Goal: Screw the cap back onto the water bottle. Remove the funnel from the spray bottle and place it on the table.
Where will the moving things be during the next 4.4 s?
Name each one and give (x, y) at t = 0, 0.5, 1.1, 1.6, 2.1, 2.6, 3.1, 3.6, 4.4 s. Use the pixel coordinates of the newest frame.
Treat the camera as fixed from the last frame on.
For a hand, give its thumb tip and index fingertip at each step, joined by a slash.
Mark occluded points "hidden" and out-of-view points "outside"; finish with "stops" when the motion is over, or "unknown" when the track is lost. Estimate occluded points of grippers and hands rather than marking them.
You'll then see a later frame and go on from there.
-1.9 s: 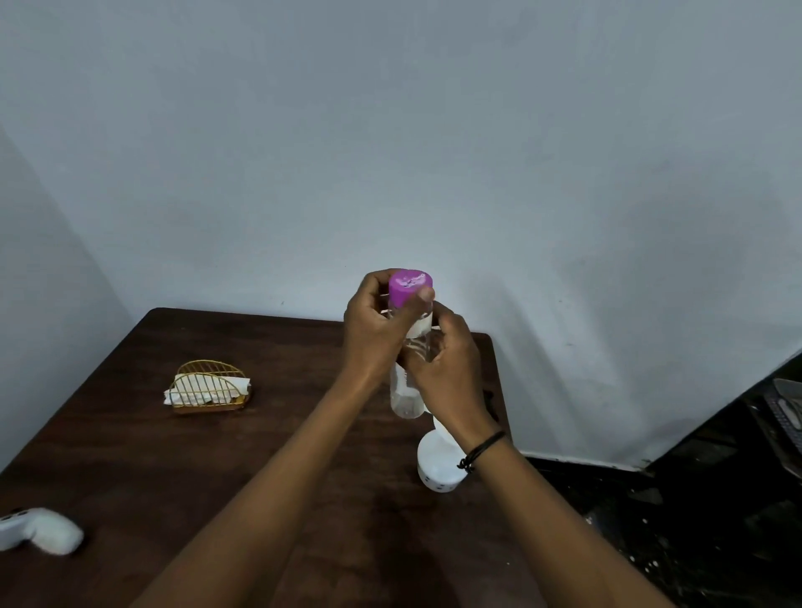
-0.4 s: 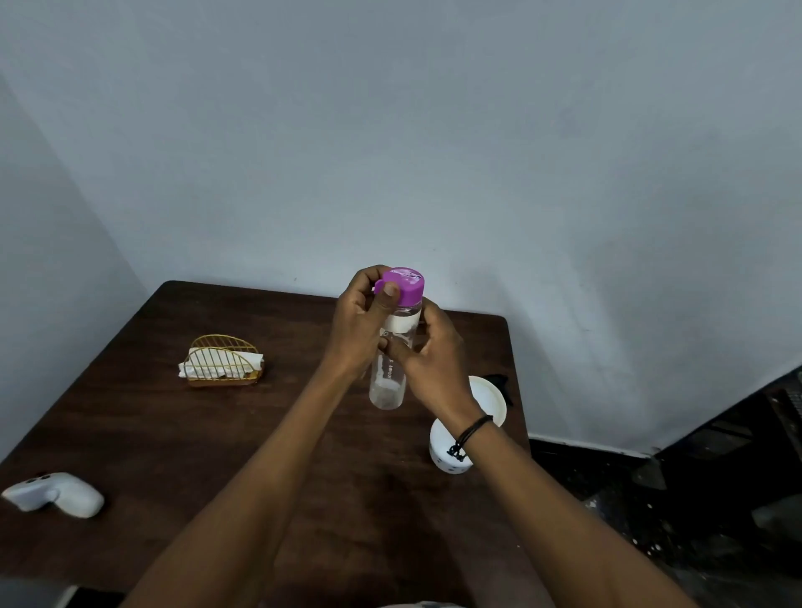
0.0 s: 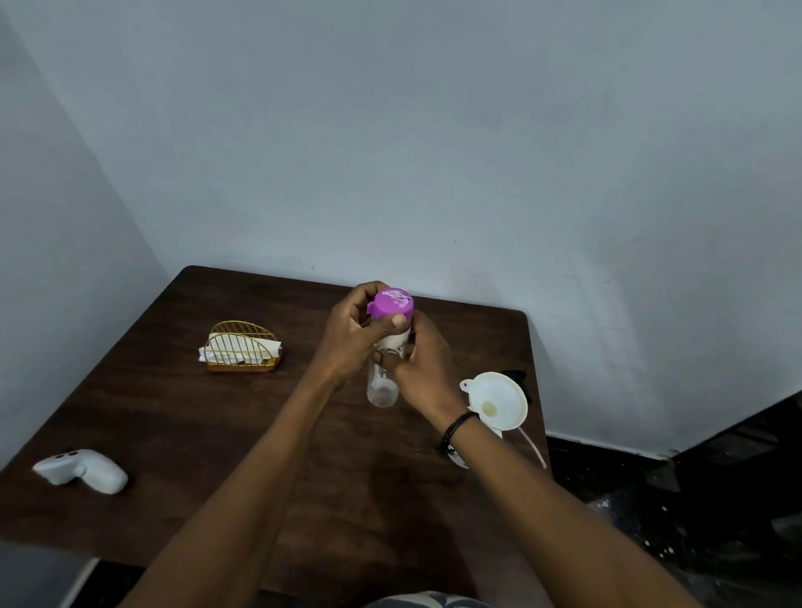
clear water bottle: (387, 359) (368, 385) (347, 384) stops
purple bottle cap: (392, 306) (372, 344) (346, 343) (339, 342) stops
white funnel: (496, 401) (496, 401) (496, 401) (496, 401) (496, 401) (496, 399) (499, 395) (498, 391) (499, 372)
left hand: (405, 318)/(396, 292) (381, 361)/(370, 327) (356, 358)/(340, 327) (350, 347)/(329, 320) (396, 330)/(399, 326) (466, 372)/(461, 379) (466, 375)/(463, 396) (465, 371)/(470, 391) (464, 354)/(472, 372)
right hand: (376, 351)/(390, 315) (359, 381)/(364, 358) (341, 379)/(351, 351) (347, 363)/(354, 340) (466, 334)/(470, 321) (522, 397)/(527, 386) (527, 405)/(526, 400) (529, 412)/(523, 396) (500, 395)/(516, 373)

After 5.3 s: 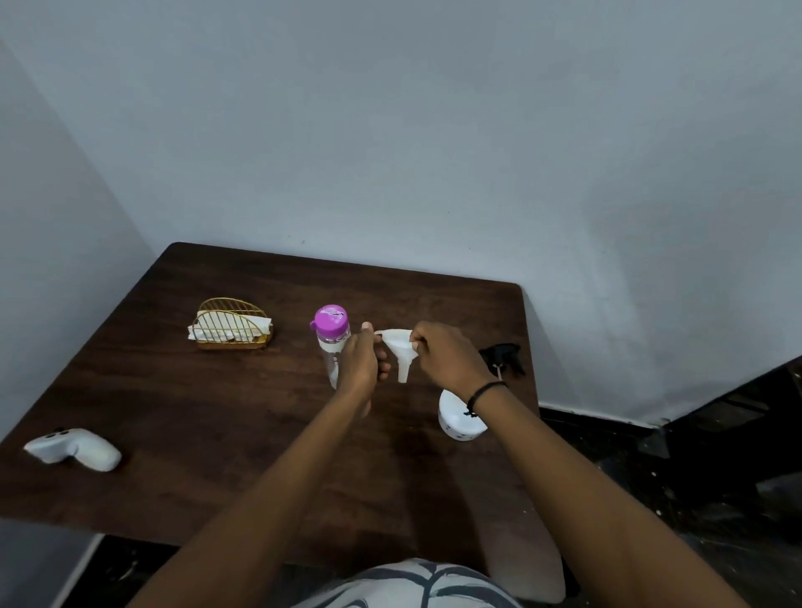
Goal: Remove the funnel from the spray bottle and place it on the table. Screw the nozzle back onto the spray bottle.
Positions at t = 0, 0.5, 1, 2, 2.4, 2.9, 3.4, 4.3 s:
white funnel: (401, 347) (386, 363) (386, 369) stops
black spray nozzle with tube: (504, 357) (504, 357) (504, 357) (501, 353) (493, 352) (492, 355) (538, 281) (521, 323)
left hand: (365, 327)/(383, 342) (388, 381)/(383, 381) (399, 403)/(395, 383) (441, 405)/(453, 365) (477, 411)/(471, 376) (474, 407)/(468, 381) (478, 403)/(468, 384) (476, 401)/(472, 386)
right hand: (424, 343)/(415, 350) (406, 352)/(400, 354) (399, 371)/(398, 367) (509, 362)/(515, 358) (489, 367)/(495, 349) (489, 364)/(501, 353) (532, 301)/(536, 286) (508, 352)/(521, 332)

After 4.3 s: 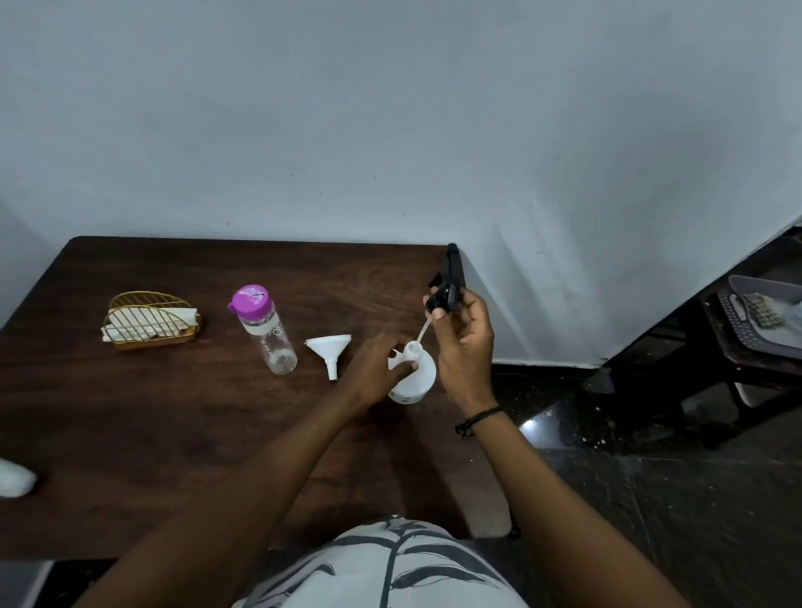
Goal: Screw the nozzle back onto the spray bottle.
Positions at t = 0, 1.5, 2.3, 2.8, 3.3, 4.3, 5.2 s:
black spray nozzle with tube: (449, 281) (419, 328) (421, 331) (410, 323) (420, 327) (421, 339) (421, 340)
left hand: (415, 363)/(410, 350) (411, 356)/(413, 344) (406, 356)/(406, 361) (410, 365)/(406, 363) (406, 353)/(399, 353) (415, 363)/(407, 361) (412, 359)/(407, 371)
right hand: (435, 310)/(446, 289) (402, 351)/(413, 342) (396, 355)/(417, 338) (408, 346)/(424, 292) (399, 350)/(415, 311) (411, 361)/(432, 322) (402, 355)/(428, 333)

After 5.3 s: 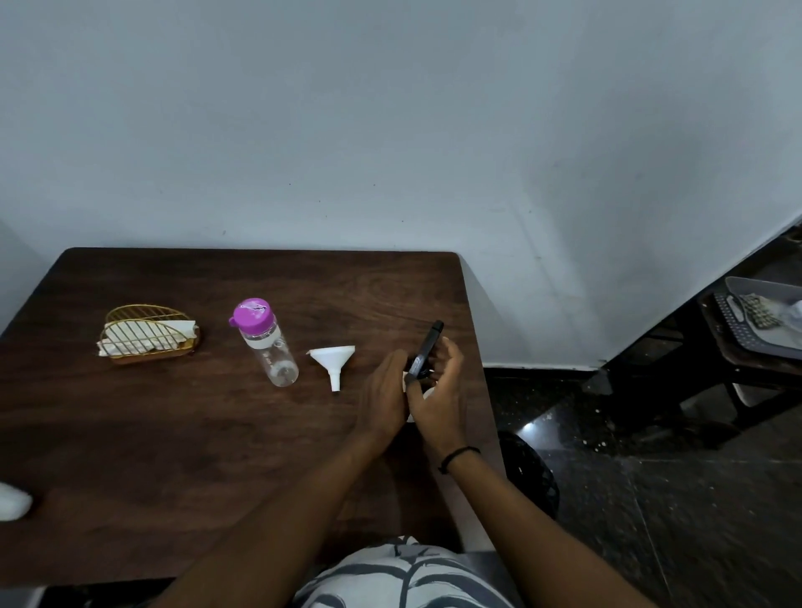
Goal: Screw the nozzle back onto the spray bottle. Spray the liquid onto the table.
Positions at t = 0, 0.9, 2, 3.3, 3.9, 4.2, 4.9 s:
black spray nozzle with tube: (426, 351) (426, 353) (426, 353) (423, 354) (421, 355) (425, 357) (464, 366)
white spray bottle: (415, 397) (419, 398) (417, 399) (412, 402) (414, 408) (414, 410) (450, 452)
left hand: (416, 379)/(406, 386) (411, 384)/(415, 370) (407, 385)/(409, 373) (407, 387)/(417, 382) (407, 396)/(412, 379) (404, 397)/(412, 393) (449, 411)/(460, 421)
right hand: (410, 375)/(437, 341) (417, 377)/(433, 349) (413, 377)/(414, 366) (406, 375)/(412, 365) (405, 381)/(411, 378) (402, 380)/(417, 378) (438, 378)/(442, 373)

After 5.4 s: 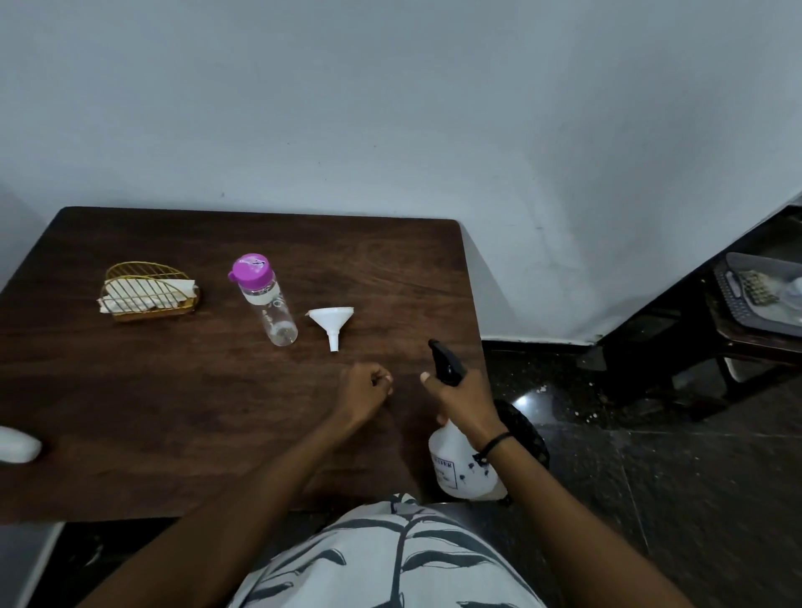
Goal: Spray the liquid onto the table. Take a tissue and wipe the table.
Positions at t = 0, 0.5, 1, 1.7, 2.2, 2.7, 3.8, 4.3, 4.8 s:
black spray nozzle with tube: (446, 364) (437, 373) (431, 362) (427, 355) (452, 294) (445, 278) stops
white spray bottle: (461, 460) (475, 470) (470, 463) (470, 455) (440, 340) (431, 326) (439, 319) stops
left hand: (385, 380)/(392, 388) (383, 389)/(384, 405) (388, 383)/(384, 401) (388, 372)/(382, 389) (378, 371)/(374, 386) (379, 367)/(375, 383) (188, 279)/(194, 273) (133, 287)/(116, 266) (146, 299)/(127, 271)
right hand: (424, 377)/(432, 388) (422, 390)/(432, 389) (415, 380)/(425, 385) (415, 377)/(422, 374) (429, 306)/(435, 301) (417, 287)/(425, 285) (185, 253)/(186, 257) (169, 273)/(162, 262) (177, 292)/(172, 284)

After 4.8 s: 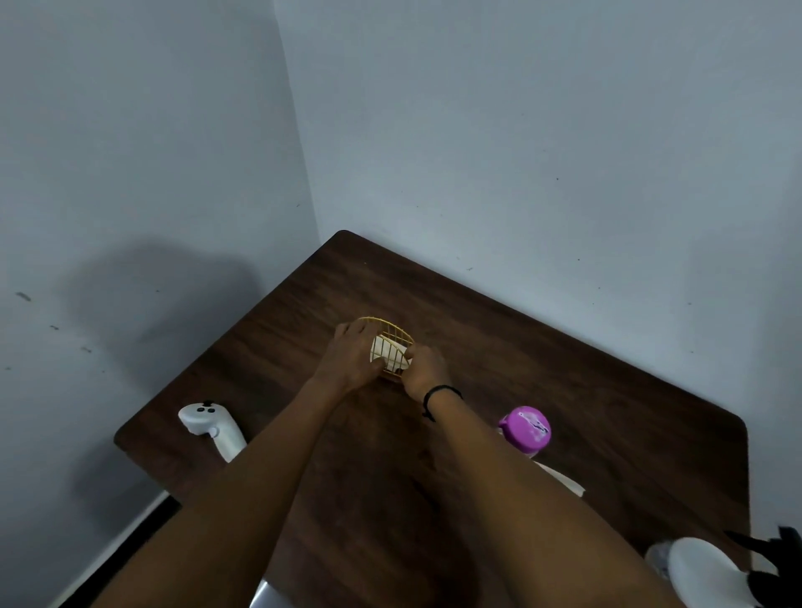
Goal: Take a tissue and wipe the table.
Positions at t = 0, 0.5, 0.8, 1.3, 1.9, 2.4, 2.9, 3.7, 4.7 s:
white paper tissue: (391, 352) (397, 347) (397, 336) (434, 331) (536, 385) (600, 444) (642, 532) outside outside
left hand: (382, 361)/(378, 326) (383, 362)/(378, 327) (383, 365)/(374, 325) (390, 350)/(375, 312) (485, 358)/(493, 354) (542, 378)/(541, 387) (579, 444)/(595, 448) (605, 586)/(617, 582) outside/(569, 606)
right hand: (409, 368)/(406, 353) (411, 364)/(413, 351) (418, 334)/(416, 325) (454, 306)/(445, 296) (594, 364)/(607, 343) (690, 432)/(691, 420) (710, 519)/(725, 510) outside outside

